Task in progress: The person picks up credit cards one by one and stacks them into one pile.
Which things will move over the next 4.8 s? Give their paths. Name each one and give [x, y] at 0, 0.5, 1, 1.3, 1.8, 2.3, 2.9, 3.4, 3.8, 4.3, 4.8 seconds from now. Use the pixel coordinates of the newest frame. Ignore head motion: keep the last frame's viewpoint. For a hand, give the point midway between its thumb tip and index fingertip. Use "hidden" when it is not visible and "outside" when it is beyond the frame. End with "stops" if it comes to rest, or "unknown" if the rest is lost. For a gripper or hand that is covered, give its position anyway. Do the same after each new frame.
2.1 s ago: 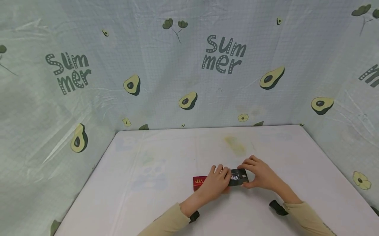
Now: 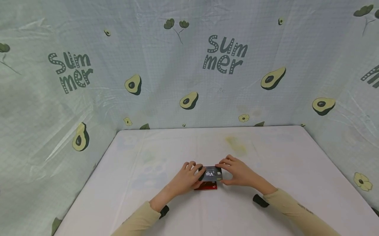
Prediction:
black VIP credit card: [210, 174] [206, 176] [205, 180] [205, 181] stops
left hand: [201, 175] [198, 177] [196, 181] [196, 183] stops
right hand: [215, 174] [211, 176] [208, 179] [208, 181] stops

